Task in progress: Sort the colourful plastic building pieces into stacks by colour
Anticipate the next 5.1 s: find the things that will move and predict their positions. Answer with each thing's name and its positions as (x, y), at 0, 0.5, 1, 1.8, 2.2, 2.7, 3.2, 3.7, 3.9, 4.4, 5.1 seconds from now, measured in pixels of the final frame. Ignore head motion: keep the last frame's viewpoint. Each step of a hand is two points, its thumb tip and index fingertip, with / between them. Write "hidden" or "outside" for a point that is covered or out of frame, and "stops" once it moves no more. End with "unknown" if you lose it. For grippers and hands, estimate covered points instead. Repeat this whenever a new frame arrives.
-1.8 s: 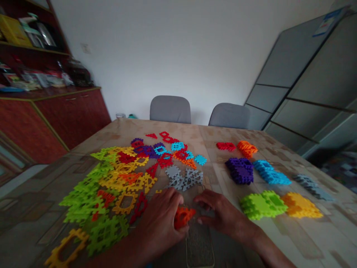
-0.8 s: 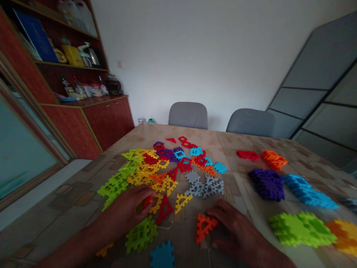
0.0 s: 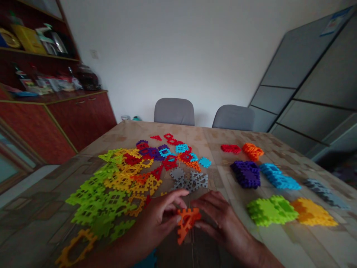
stack of orange triangle pieces: (187, 224) (189, 224) (188, 222) (188, 221) (187, 224) (188, 221) (188, 221) (188, 221) (193, 218) (188, 219) (188, 222)
orange triangle piece: (142, 178) (142, 178) (144, 181) (157, 201) (176, 227) (168, 238) (167, 233) (177, 217) hidden hidden hidden
left hand: (180, 216)/(187, 195) (166, 199)/(175, 188) (146, 184)/(153, 171) (164, 186)/(167, 177) (180, 214)/(185, 198) (173, 214)/(180, 197) (159, 247)/(172, 212) (171, 223)/(183, 195) (187, 222)/(197, 195) (178, 240)/(183, 203) (173, 231)/(187, 206)
right hand: (192, 225)/(188, 210) (196, 228)/(192, 219) (193, 223)/(194, 217) (199, 210)/(196, 207) (188, 230)/(184, 218) (201, 212)/(203, 216) (198, 221)/(196, 212) (196, 230)/(195, 214) (200, 227)/(198, 211) (192, 229)/(187, 213) (188, 236)/(192, 223)

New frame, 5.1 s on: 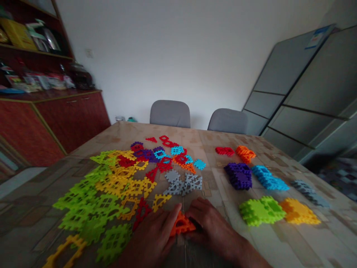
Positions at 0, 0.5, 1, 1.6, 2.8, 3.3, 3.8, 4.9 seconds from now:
orange triangle piece: (180, 159) (180, 159) (177, 162) (173, 165) (154, 183) (98, 137) hidden (155, 192)
orange triangle piece: (190, 167) (190, 167) (187, 170) (184, 174) (199, 209) (203, 219) (207, 210) (180, 220)
left hand: (167, 235)/(181, 208) (170, 188)/(175, 184) (180, 167)/(182, 161) (176, 169)/(179, 160) (155, 189)/(158, 180) (99, 137)/(112, 149) unknown
right hand: (182, 239)/(186, 226) (192, 185)/(187, 179) unknown

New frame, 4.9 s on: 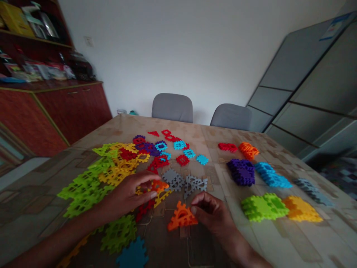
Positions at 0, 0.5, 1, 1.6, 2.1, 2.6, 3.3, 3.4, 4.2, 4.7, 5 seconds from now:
orange triangle piece: (158, 186) (167, 202) (177, 209) (179, 213) (181, 208) (182, 211) hidden hidden hidden hidden hidden
left hand: (156, 190)/(161, 180) (161, 207)/(169, 185) (168, 218)/(181, 189) (172, 206)/(190, 200) (169, 210)/(178, 200) (168, 213)/(179, 202) (175, 224)/(179, 205) (173, 223)/(177, 202) (169, 241)/(181, 211) (170, 242)/(182, 212) (173, 246)/(179, 215)
right hand: (188, 207)/(191, 209) (200, 202)/(197, 206) (186, 226)/(187, 221) (185, 230)/(181, 234) (190, 209)/(186, 209) (192, 211)/(188, 211) (186, 229)/(184, 212) (184, 229)/(182, 213) (189, 243)/(182, 209) (192, 241)/(183, 216) (192, 235)/(191, 224)

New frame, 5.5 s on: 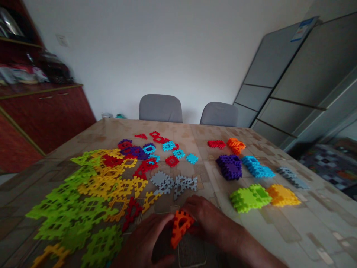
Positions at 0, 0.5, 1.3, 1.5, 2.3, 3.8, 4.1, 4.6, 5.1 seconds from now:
stack of orange triangle pieces: (181, 226) (184, 222) (184, 222) (184, 220) (184, 220) (180, 218) (180, 219) (180, 220) (182, 216)
left hand: (168, 252)/(173, 217) (161, 238)/(171, 211) (172, 247)/(180, 199) (175, 242)/(181, 198) (179, 247)/(181, 196) (174, 237)/(184, 198) (171, 237)/(182, 199) (170, 237)/(184, 198) (173, 236)/(184, 196)
right hand: (186, 231)/(183, 224) (197, 217)/(188, 191) (192, 232)/(181, 212) (191, 230)/(182, 212) (190, 223)/(183, 215) (190, 223)/(186, 221) (191, 223)/(186, 220) (192, 218)/(188, 219) (192, 212)/(186, 214)

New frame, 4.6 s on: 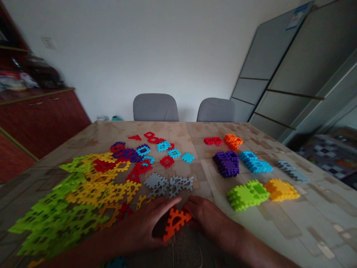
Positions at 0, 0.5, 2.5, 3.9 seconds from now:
stack of orange triangle pieces: (176, 223) (177, 218) (235, 140) (234, 141)
left hand: (166, 241)/(179, 200) (168, 240)/(180, 197) (240, 143)/(237, 138) (241, 139)/(238, 138)
right hand: (189, 220)/(184, 220) (187, 213)/(182, 216) (234, 135)/(234, 136) (233, 137)/(233, 140)

